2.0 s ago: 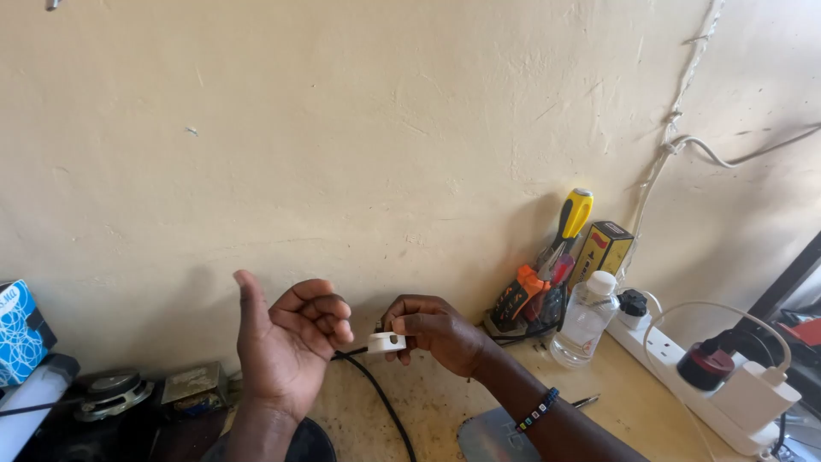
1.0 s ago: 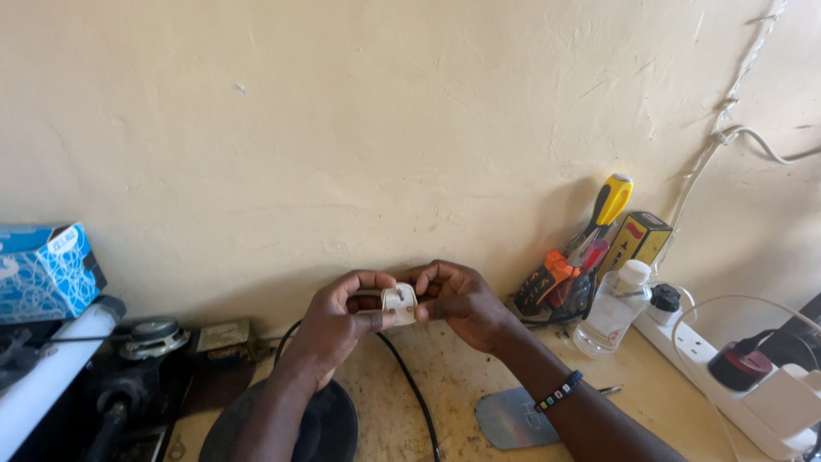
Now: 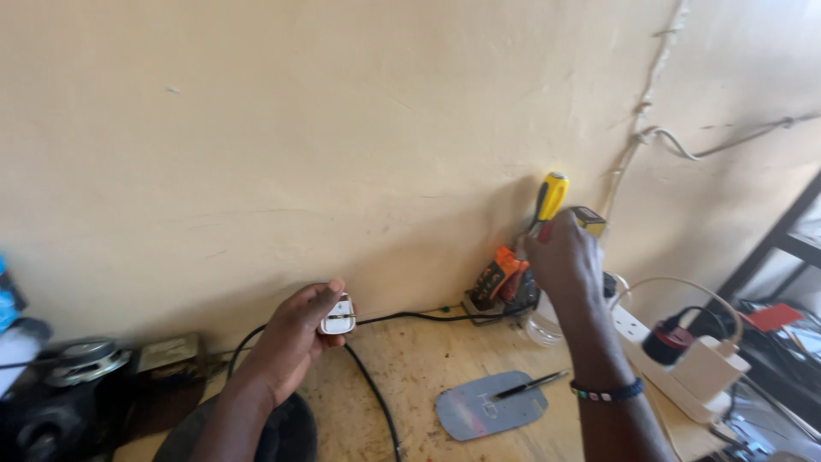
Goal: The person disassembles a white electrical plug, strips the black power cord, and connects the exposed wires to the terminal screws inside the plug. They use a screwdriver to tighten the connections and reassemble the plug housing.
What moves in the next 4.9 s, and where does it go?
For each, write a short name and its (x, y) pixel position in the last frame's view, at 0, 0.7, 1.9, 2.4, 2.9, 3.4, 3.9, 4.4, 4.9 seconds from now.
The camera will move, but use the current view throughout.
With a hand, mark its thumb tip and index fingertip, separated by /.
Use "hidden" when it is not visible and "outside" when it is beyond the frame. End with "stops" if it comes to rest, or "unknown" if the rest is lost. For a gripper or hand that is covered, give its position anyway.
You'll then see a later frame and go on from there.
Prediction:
white plug base with pins: (337, 316) (304, 341) (306, 342) (305, 342) (304, 343) (303, 340) (307, 341) stops
white plug cover: (335, 320) (301, 346) (302, 349) (301, 349) (301, 349) (299, 347) (303, 347) stops
red-handled screwdriver: (541, 237) (379, 279) (323, 327) (326, 326) (328, 309) (339, 300) (344, 309) (341, 304) (399, 319)
left hand: (339, 282)/(345, 301) (301, 310)/(317, 318) (299, 313)/(314, 317) (299, 312)/(314, 318) (299, 312)/(316, 317) (300, 309)/(318, 316) (303, 309)/(320, 318) (307, 310)/(322, 320) (313, 303)/(327, 321)
right hand: (526, 239)/(547, 241) (406, 246)/(425, 224) (374, 267)/(363, 268) (375, 275)/(361, 255) (390, 275)/(373, 257) (380, 284)/(375, 254) (399, 249)/(391, 246) (397, 261)/(393, 255) (451, 275)/(442, 271)

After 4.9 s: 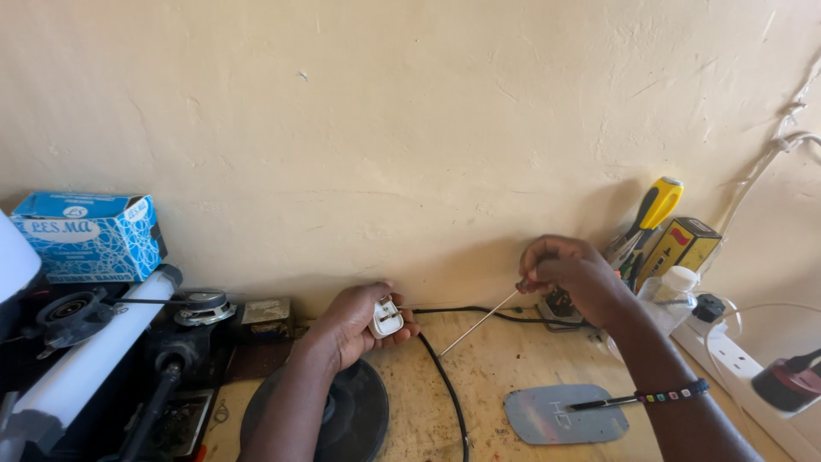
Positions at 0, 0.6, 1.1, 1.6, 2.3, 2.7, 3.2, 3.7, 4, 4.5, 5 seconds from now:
white plug base with pins: (386, 318) (401, 315) (407, 317) (420, 315) (420, 298) (425, 300) (430, 302) (444, 311) (444, 308) (445, 310) (461, 303)
white plug cover: (382, 322) (398, 318) (403, 320) (415, 316) (416, 299) (422, 299) (427, 300) (440, 310) (441, 306) (440, 308) (446, 303)
red-handled screwdriver: (503, 304) (602, 331) stops
left hand: (391, 284)/(403, 303) (404, 279)/(414, 301) (405, 286)/(422, 299) (423, 286)/(438, 303) (417, 282)/(428, 286) (418, 282)/(431, 284) (424, 285)/(435, 288) (440, 293)/(451, 292) (442, 293)/(452, 286) (442, 296)/(453, 286) (439, 289)/(448, 278)
right hand: (533, 273)/(523, 268) (518, 372)/(510, 357) (518, 327)/(519, 335) (425, 308)/(434, 318) (453, 304)/(450, 308) (463, 328)/(451, 330) (487, 395)/(485, 394) (443, 314)/(432, 295) (438, 320)/(429, 297) (443, 320)/(438, 299) (457, 308)/(451, 286)

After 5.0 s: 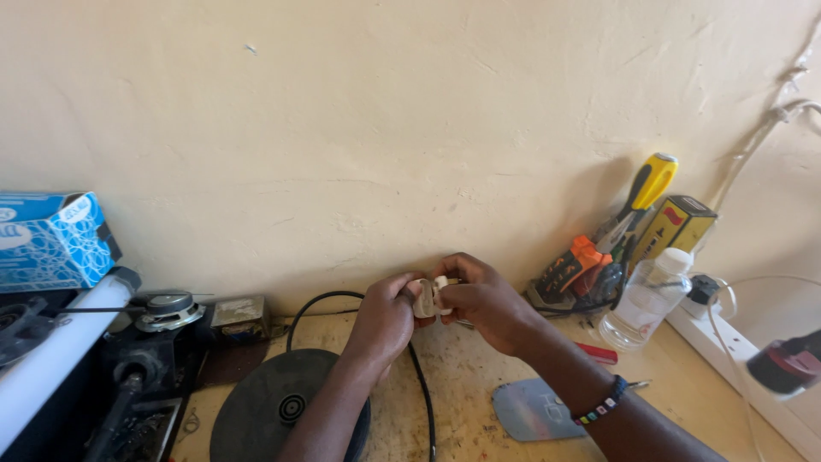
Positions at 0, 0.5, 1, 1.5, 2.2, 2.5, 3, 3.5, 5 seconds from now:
white plug base with pins: (443, 295) (450, 287) (435, 283) (390, 278) (397, 315) (395, 285) (401, 272) (400, 275) (401, 344)
white plug cover: (423, 298) (431, 311) (439, 317) stops
black power cord: (426, 390) (426, 390) (426, 390) (426, 390) (460, 359) (449, 367) (430, 377) (432, 376) (455, 355)
left hand: (417, 282)/(428, 270) (423, 305)/(430, 286) (407, 252)/(417, 262) (384, 261)/(385, 262) (401, 291)/(403, 300) (392, 268)/(402, 259) (381, 275)/(397, 247) (385, 272)/(398, 250) (392, 337)/(396, 325)
right hand: (438, 301)/(432, 278) (461, 296)/(436, 271) (447, 292)/(425, 259) (415, 340)/(404, 353) (436, 324)/(434, 300) (418, 317)/(410, 282) (398, 338)/(410, 318) (405, 336)/(411, 320) (421, 309)/(422, 277)

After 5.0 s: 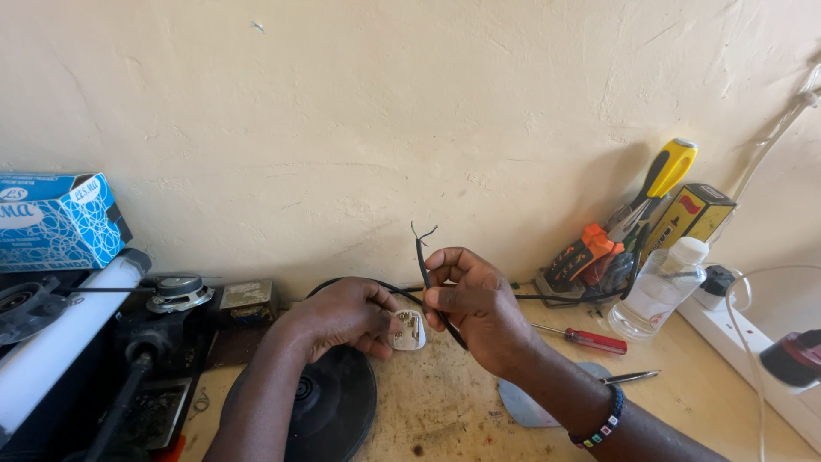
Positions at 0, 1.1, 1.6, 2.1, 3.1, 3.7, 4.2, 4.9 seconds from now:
black power cord: (460, 343) (427, 374) (409, 370) (412, 370) (414, 377) (438, 377) (451, 373) (427, 358)
left hand: (397, 323)/(402, 311) (432, 284)/(423, 263) (416, 270)/(427, 261) (432, 271)/(439, 272) (438, 274)/(445, 255) (439, 253)/(453, 260) (445, 264)/(445, 252) (430, 263)/(438, 266)
right hand: (427, 295)/(428, 264) (432, 282)/(436, 260) (431, 285)/(425, 278) (436, 269)/(431, 268) (439, 263)/(439, 265) (444, 266)/(435, 257) (440, 271)/(445, 258) (442, 266)/(435, 260)

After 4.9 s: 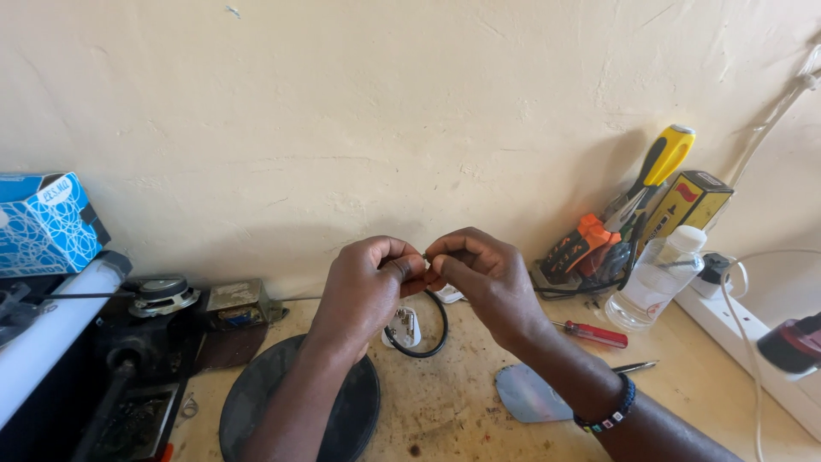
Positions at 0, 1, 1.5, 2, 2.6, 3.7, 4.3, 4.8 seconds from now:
black power cord: (422, 355) (411, 356) (397, 357) (396, 361) (398, 367) (392, 374) (384, 377) (401, 367)
left hand: (422, 258)/(431, 261) (428, 268)/(449, 270) (418, 261)/(431, 266) (419, 266)/(445, 270) (425, 274)/(437, 276) (417, 270)/(429, 277) (415, 265)/(427, 273) (397, 241)/(401, 240)
right hand: (435, 261)/(428, 254) (450, 275)/(444, 271) (429, 274)/(425, 263) (441, 279)/(442, 275) (434, 274)/(442, 275) (427, 280)/(426, 282) (432, 272)/(419, 268) (441, 273)/(435, 267)

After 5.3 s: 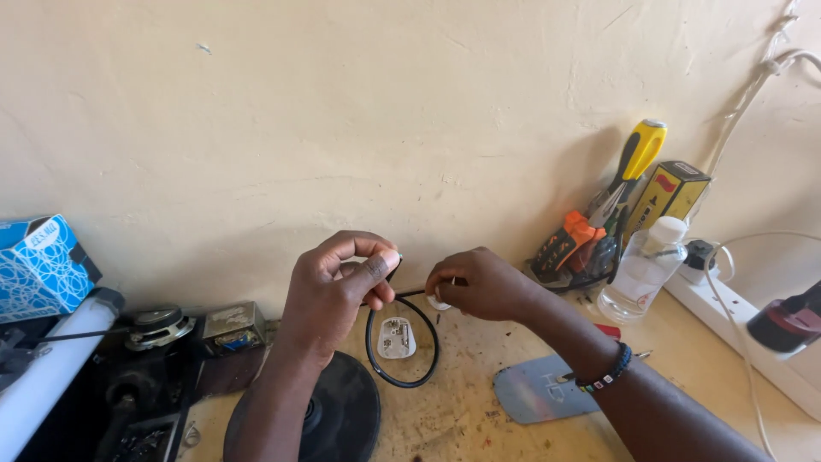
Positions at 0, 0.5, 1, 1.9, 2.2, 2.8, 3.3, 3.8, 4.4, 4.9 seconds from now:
black power cord: (408, 385) (427, 372) (431, 380) (414, 401) (416, 400) (410, 393) (415, 389) (406, 387) (401, 380) (391, 367)
left hand: (391, 259)/(395, 257) (382, 253)/(385, 260) (384, 251)/(392, 253) (367, 269)/(387, 267) (370, 270)/(384, 270) (359, 256)/(372, 259) (375, 246)/(386, 253) (391, 261)/(396, 294) (395, 260)/(398, 258) (350, 252)/(359, 249)
right hand: (440, 285)/(428, 291) (401, 280)/(388, 261) (393, 285)/(391, 270) (389, 292)/(392, 291) (387, 292)/(395, 294) (391, 297)/(392, 296) (394, 284)/(395, 278) (402, 284)/(400, 288) (402, 275)/(396, 263) (388, 321)/(382, 313)

